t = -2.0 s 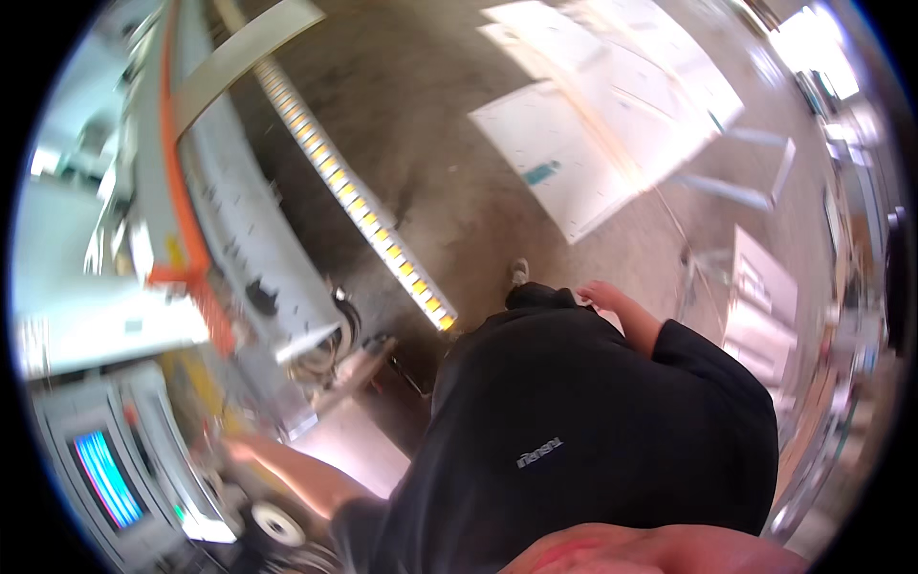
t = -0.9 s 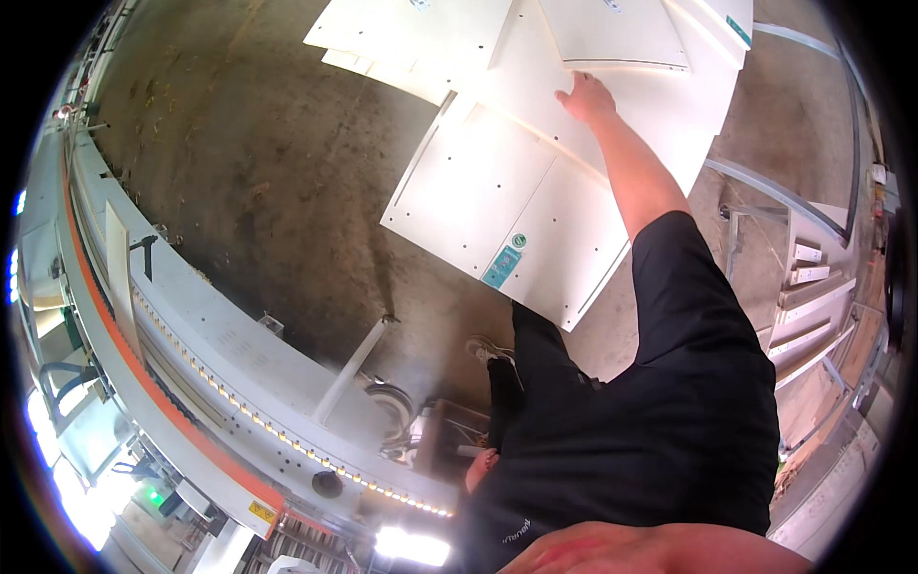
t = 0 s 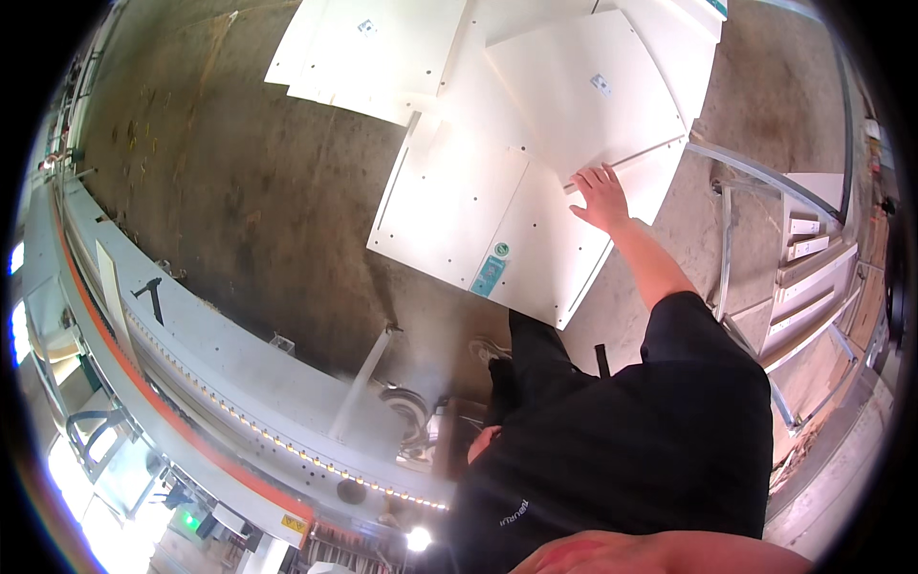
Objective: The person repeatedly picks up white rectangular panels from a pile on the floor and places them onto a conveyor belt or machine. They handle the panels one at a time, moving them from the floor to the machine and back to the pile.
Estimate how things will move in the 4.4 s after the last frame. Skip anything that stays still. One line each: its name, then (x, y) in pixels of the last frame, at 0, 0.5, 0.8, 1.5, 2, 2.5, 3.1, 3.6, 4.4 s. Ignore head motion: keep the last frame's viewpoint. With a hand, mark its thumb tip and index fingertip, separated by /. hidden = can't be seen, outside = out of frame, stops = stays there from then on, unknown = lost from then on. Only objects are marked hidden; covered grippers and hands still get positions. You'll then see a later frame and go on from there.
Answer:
square white panel with a groove: (588, 93) (592, 142) (565, 162) (363, 449) (375, 507) (378, 521) (331, 498) (289, 495) (289, 495)
square white panel with corner holes: (370, 37) (370, 37) (370, 37) (370, 37) (370, 37) (370, 37) (370, 37) (370, 37) (401, 45)
left hand: (503, 433)/(498, 427) (495, 432)/(492, 426) (475, 411)/(472, 402) (397, 506)/(395, 491) (423, 510)/(423, 503) (419, 516)/(415, 503) (368, 503)/(369, 490) (370, 443)/(368, 433) (427, 421)/(430, 416)
right hand: (581, 201)/(582, 171) (588, 221)/(585, 197) (601, 204)/(622, 189) (308, 436)/(313, 422) (370, 461)/(377, 448) (417, 415)/(423, 401) (471, 384)/(480, 374) (475, 264)/(486, 251) (431, 109)/(447, 80)

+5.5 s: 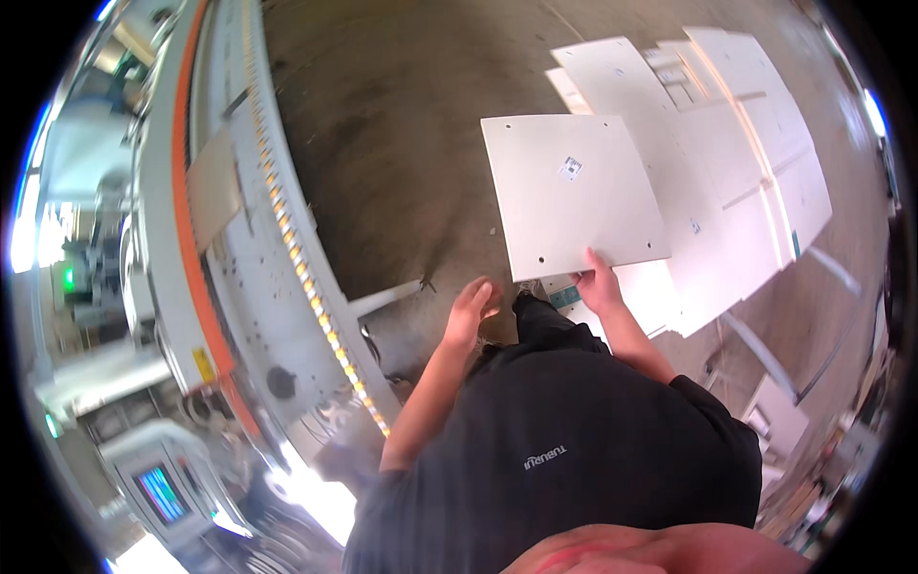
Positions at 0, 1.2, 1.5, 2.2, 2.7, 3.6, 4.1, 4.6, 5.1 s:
square white panel with corner holes: (571, 191) (293, 440) (280, 426) (255, 358) (253, 280) (253, 280) (253, 280) (253, 280) hidden
square white panel with corner holes: (610, 76) (610, 76) (610, 76) (610, 76) (610, 76) (620, 83) (578, 50) (469, 180) (326, 373)
left hand: (485, 287)/(492, 282) (344, 451)/(346, 445) (329, 437)/(332, 430) (302, 367)/(299, 371) (492, 212)/(494, 215) (598, 104)/(595, 109) (553, 79)/(551, 78) (428, 246)/(430, 241) (356, 414)/(360, 403)
right hand: (592, 250)/(584, 245) (455, 342)/(454, 331) (499, 332)/(500, 319) (561, 301)/(561, 296) (601, 332)/(596, 334) (503, 395)/(498, 401) (534, 392)/(527, 395) (614, 317)/(612, 315) (551, 301)/(551, 298)

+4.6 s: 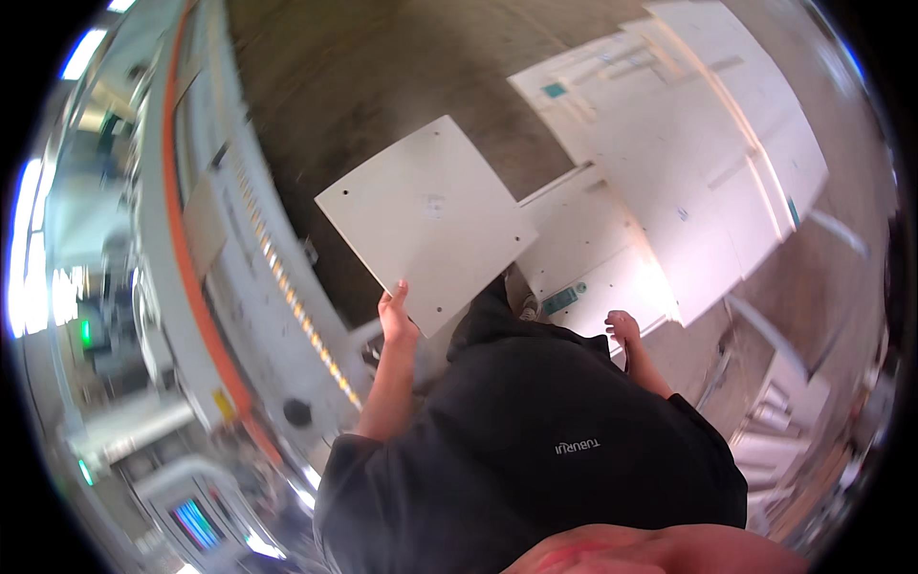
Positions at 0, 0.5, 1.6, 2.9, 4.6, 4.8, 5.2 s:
square white panel with corner holes: (427, 220) (312, 437) (267, 471) (332, 249) stops
long white rectangular panel: (671, 201) (671, 201) (671, 201) (689, 229) (673, 252) (642, 257) (590, 273)
left hand: (406, 281)/(408, 275) (366, 438)/(369, 427) (325, 451)/(328, 439) (490, 421)/(490, 409) (610, 327)/(625, 339) (592, 334)/(592, 321) (511, 336)/(510, 337)
right hand: (609, 318)/(606, 315) (540, 311)/(541, 307) (510, 372)/(514, 365) (677, 319)/(683, 324) (629, 358)/(633, 365) (648, 338)/(628, 341) (636, 284)/(628, 288)

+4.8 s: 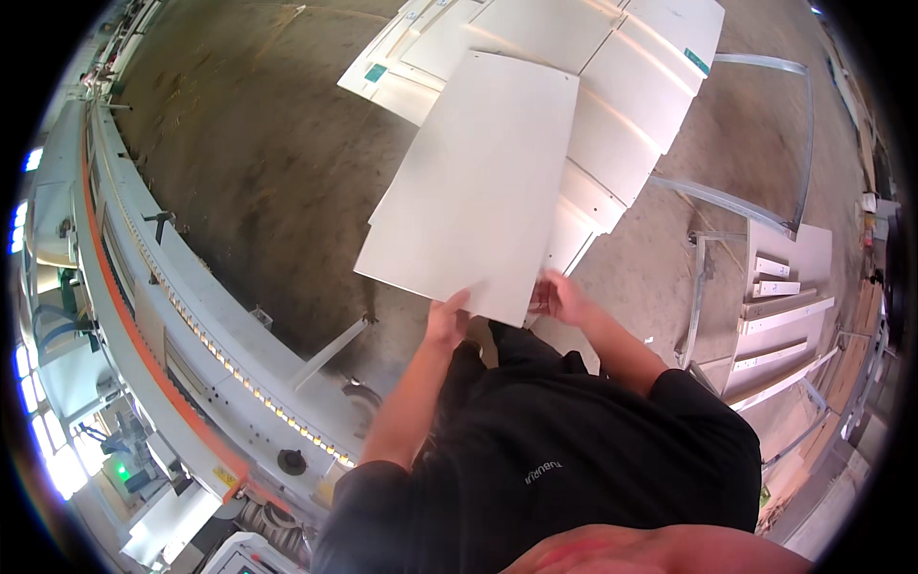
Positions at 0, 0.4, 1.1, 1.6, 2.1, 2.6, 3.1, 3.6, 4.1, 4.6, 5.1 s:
long white rectangular panel: (476, 187) (446, 232) (378, 397) (343, 469) (330, 481) (299, 457) (261, 428) (225, 384) (225, 384) hidden hidden
longer narrow white strip: hidden hidden hidden hidden hidden hidden hidden (413, 15) (413, 15) outside outside
left hand: (465, 291)/(467, 276) (396, 325)/(400, 326) (340, 468)/(355, 464) (341, 505)/(333, 514) (371, 495)/(365, 497) (337, 485)/(328, 480) (307, 452)/(302, 446) (334, 339)/(336, 332) (340, 184)/(342, 175) (411, 43)/(401, 32) (428, 36)/(414, 20)
right hand: (546, 266)/(525, 279) (520, 215)/(518, 221) (530, 252)/(524, 252) (452, 377)/(463, 369) (411, 419)/(426, 414) (363, 403)/(378, 396) (372, 372)/(381, 348) (486, 279)/(497, 287) (476, 300)/(477, 305) (362, 359)/(355, 362) (324, 361)/(320, 362)

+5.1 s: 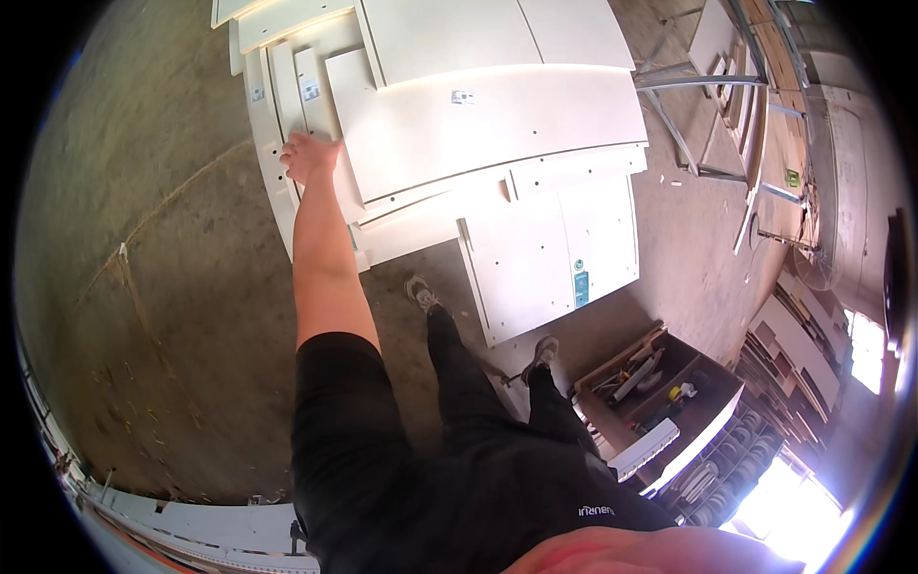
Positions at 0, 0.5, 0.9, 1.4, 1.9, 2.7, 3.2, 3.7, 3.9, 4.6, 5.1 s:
longer narrow white strip: (287, 90) (484, 288) (665, 350) (714, 368) (735, 321) (756, 167) (744, 130) stops
shorter narrow white strip: (313, 93) (505, 256) (677, 351) (710, 370) (719, 354) (758, 268) (770, 251) (770, 223) (763, 195) (740, 132) (740, 132)
left hand: (339, 144)/(295, 142) (495, 322)/(471, 292) (649, 395)/(663, 368) (690, 388)/(681, 377) (730, 317)/(724, 321) (755, 180)/(750, 181) (735, 151)/(731, 136) (742, 160)/(740, 140) (758, 173)/(751, 167) (741, 146)/(727, 139) (797, 174)/(797, 174)
right hand: (602, 449)/(598, 453) (613, 407)/(608, 406) (648, 361)/(637, 354) (711, 373)/(706, 366) (722, 350)/(715, 351) (764, 271)/(758, 274) (774, 247)/(770, 251) (776, 221)/(771, 225) (776, 195)/(770, 201) (759, 203)/(751, 203) (749, 213)/(741, 212)

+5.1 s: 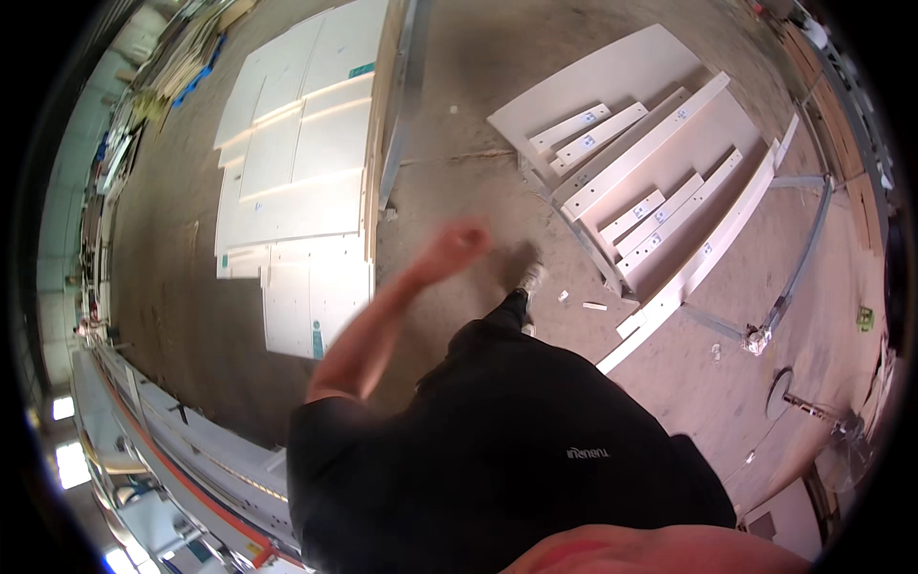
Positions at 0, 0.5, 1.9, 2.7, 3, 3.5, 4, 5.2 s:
long white panel with teal sticker: (349, 43) (349, 43) (349, 43) (364, 53) (351, 61) (329, 107) (316, 208) (321, 422)
right hand: (592, 350)/(595, 348) (514, 336)/(519, 328) (348, 125)/(357, 126) (394, 70)/(403, 76) (373, 94)/(376, 102) (367, 126)/(370, 140) (383, 128)/(385, 136) (281, 309)/(298, 304)

